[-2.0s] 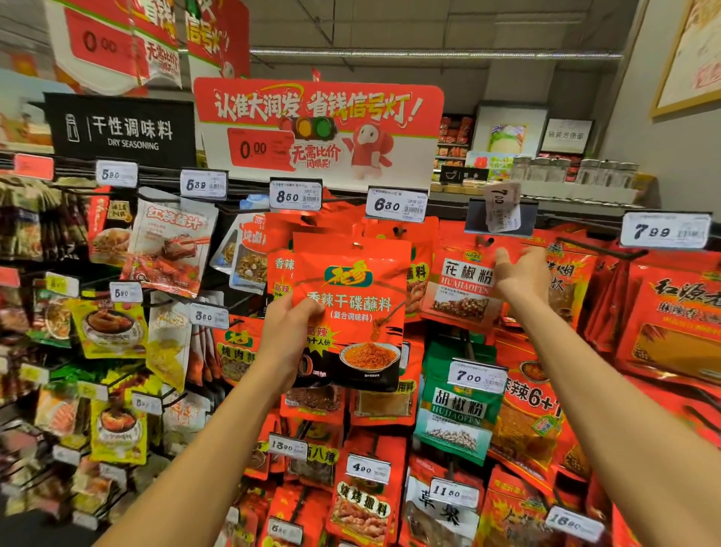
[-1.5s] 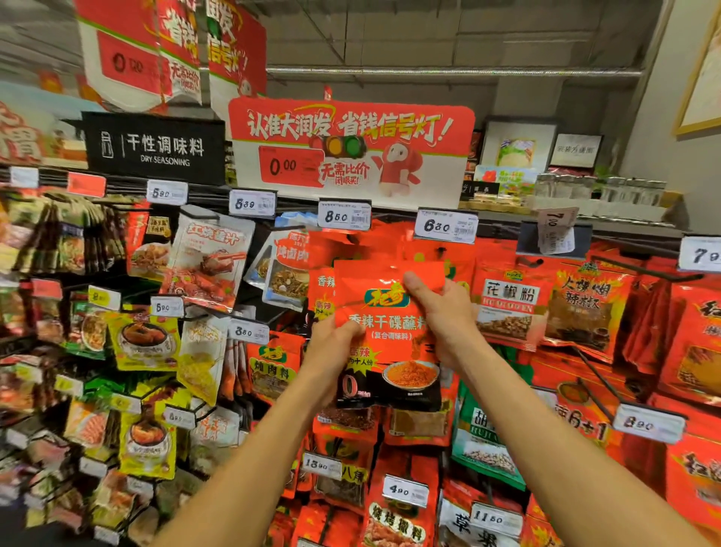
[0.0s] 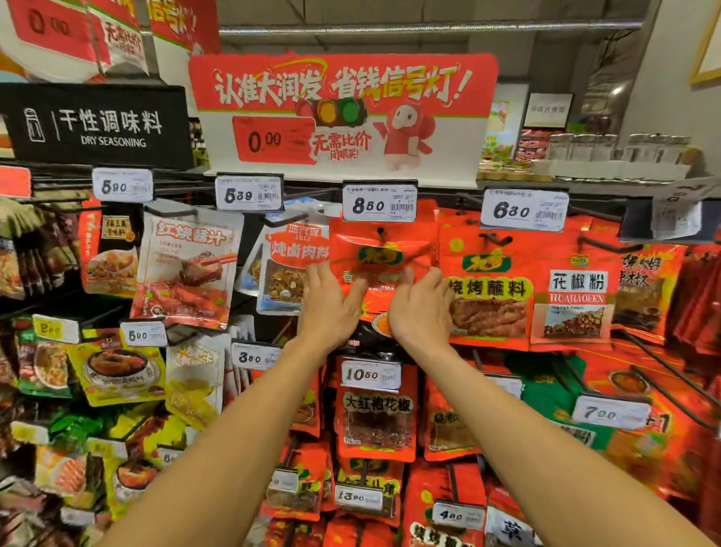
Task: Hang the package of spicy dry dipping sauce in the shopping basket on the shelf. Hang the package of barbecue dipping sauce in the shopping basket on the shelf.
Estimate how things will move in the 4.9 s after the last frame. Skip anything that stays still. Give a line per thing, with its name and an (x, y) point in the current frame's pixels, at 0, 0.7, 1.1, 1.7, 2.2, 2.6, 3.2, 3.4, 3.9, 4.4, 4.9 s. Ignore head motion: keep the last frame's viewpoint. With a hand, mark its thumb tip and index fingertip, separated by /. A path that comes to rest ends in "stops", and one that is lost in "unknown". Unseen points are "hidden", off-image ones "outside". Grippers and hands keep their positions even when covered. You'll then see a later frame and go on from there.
red spicy dry dipping sauce packet: (377, 284) (384, 298) stops
red barbecue dipping sauce packet: hidden hidden hidden hidden hidden hidden outside outside outside outside (503, 450)
red barbecue dipping sauce packet: hidden hidden hidden hidden hidden hidden outside outside outside outside (614, 452)
left hand: (363, 276)/(333, 260) (323, 303)/(319, 302) (375, 473)/(388, 476) outside outside outside outside outside outside outside (480, 410)/(479, 408)
right hand: (409, 276)/(428, 276) (440, 292)/(440, 292) (489, 503)/(487, 522) outside outside outside outside outside outside outside (649, 393)/(627, 390)

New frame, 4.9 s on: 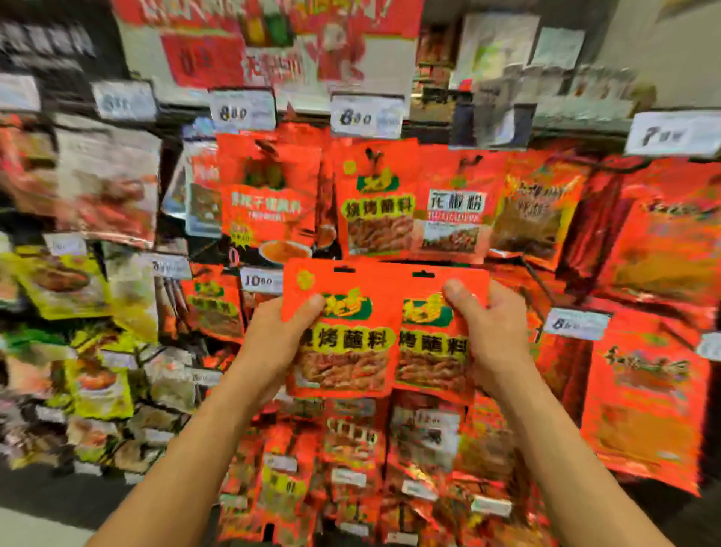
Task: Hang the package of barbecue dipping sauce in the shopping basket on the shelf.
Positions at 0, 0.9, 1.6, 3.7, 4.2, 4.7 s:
red barbecue dipping sauce packet: (342, 330) (329, 231) (366, 218) hidden hidden hidden
red barbecue dipping sauce packet: (437, 335) (400, 233) (408, 260) hidden hidden hidden
left hand: (323, 298)/(330, 300) (313, 178)/(319, 197) (344, 159)/(345, 175) outside outside outside
right hand: (450, 280)/(441, 281) (390, 156)/(389, 179) (404, 153)/(411, 181) outside outside outside

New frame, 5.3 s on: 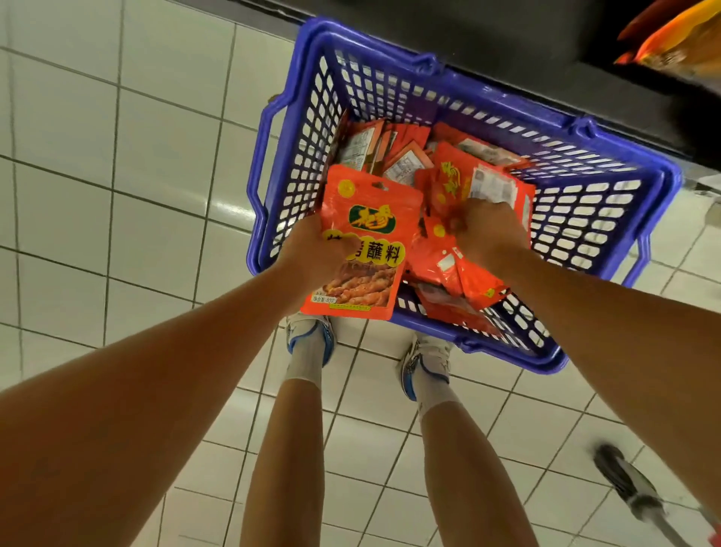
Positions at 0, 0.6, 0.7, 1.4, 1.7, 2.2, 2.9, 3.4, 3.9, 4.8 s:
red barbecue dipping sauce packet: (365, 245) (343, 241) (279, 337) hidden hidden hidden hidden hidden hidden hidden
red barbecue dipping sauce packet: (479, 192) (556, 245) outside hidden hidden hidden hidden hidden hidden hidden
left hand: (357, 241)/(357, 227) (349, 256)/(350, 217) unknown
right hand: (457, 218)/(460, 209) (674, 199)/(582, 190) unknown

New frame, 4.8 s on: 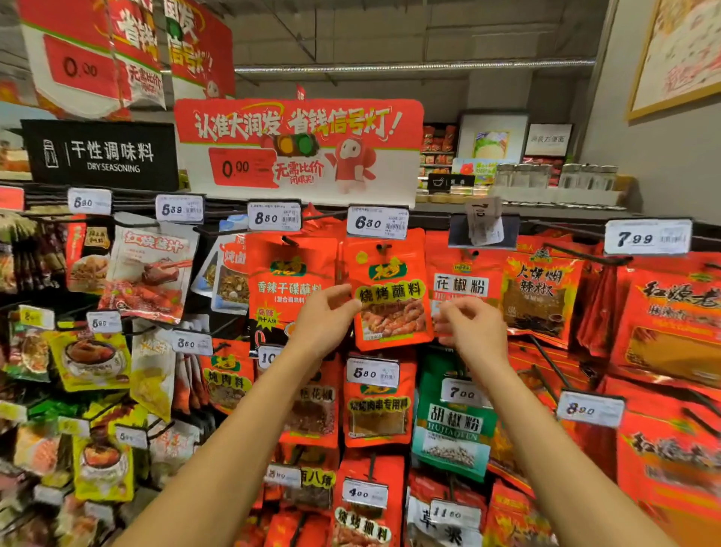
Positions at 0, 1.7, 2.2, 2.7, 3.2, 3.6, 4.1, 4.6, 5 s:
red barbecue dipping sauce packet: hidden outside outside outside outside outside (292, 423) (299, 341) (304, 304)
red barbecue dipping sauce packet: hidden hidden hidden outside outside outside (360, 438) (366, 326) (373, 303)
left hand: (357, 302)/(357, 289) outside outside outside outside outside (320, 429)/(318, 423) (327, 325)/(323, 329) (330, 296)/(324, 300)
right hand: (443, 305)/(436, 315) outside outside outside outside outside (373, 382)/(386, 388) (371, 267)/(377, 265) (387, 245)/(382, 239)

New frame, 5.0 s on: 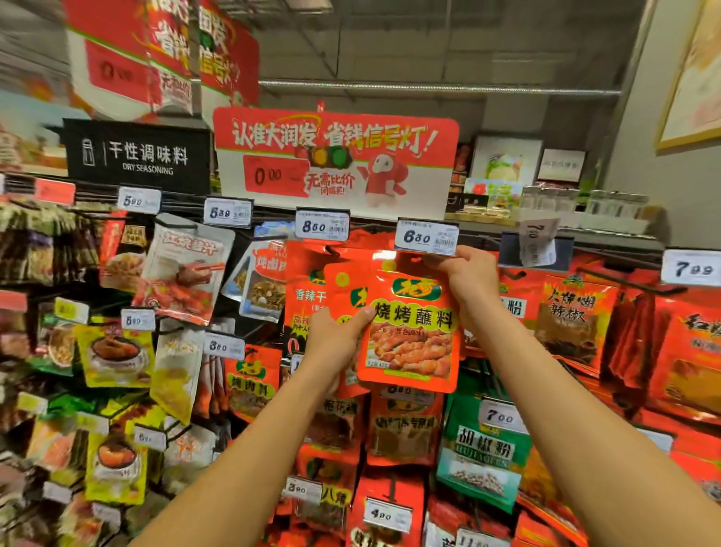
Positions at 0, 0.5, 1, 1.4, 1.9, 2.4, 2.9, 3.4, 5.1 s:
red barbecue dipping sauce packet: (346, 316) (337, 320) (378, 340) (420, 312) (416, 319) (420, 305) (421, 304) (429, 306) hidden
red barbecue dipping sauce packet: (411, 319) (414, 317) (410, 264) hidden hidden hidden hidden hidden hidden
left hand: (370, 309)/(363, 313) (336, 307)/(331, 310) (369, 312)/(365, 311) (395, 264)/(398, 289) (391, 292)/(385, 298) (403, 307)/(395, 295) (404, 301)/(402, 295) (386, 358)/(395, 358) outside
right hand: (428, 262)/(425, 256) (453, 266)/(461, 269) (403, 280)/(402, 302) (447, 254)/(457, 279) (447, 274)/(453, 299) (443, 276)/(449, 286) (446, 284)/(448, 302) (495, 380)/(491, 395) outside

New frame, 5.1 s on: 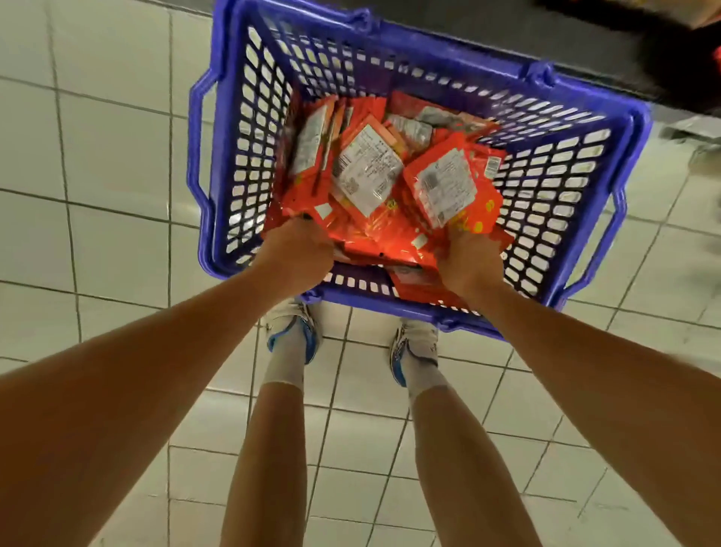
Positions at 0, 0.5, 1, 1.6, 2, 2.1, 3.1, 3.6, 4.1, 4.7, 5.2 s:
red barbecue dipping sauce packet: (367, 171) (368, 164) (354, 193) (367, 204) (391, 190) (385, 195) hidden hidden hidden hidden hidden
red barbecue dipping sauce packet: (448, 187) (448, 187) (456, 194) (466, 197) (481, 187) (478, 189) hidden hidden hidden hidden hidden
left hand: (319, 246)/(317, 258) (362, 230)/(378, 204) (320, 211)/(343, 194) (329, 228)/(352, 191) (345, 218)/(367, 194) (343, 220)/(359, 196) unknown
right hand: (440, 248)/(450, 236) (436, 222)/(432, 197) (464, 261)/(466, 259) (447, 249)/(458, 246) (524, 253)/(510, 244) (498, 244)/(493, 222) unknown

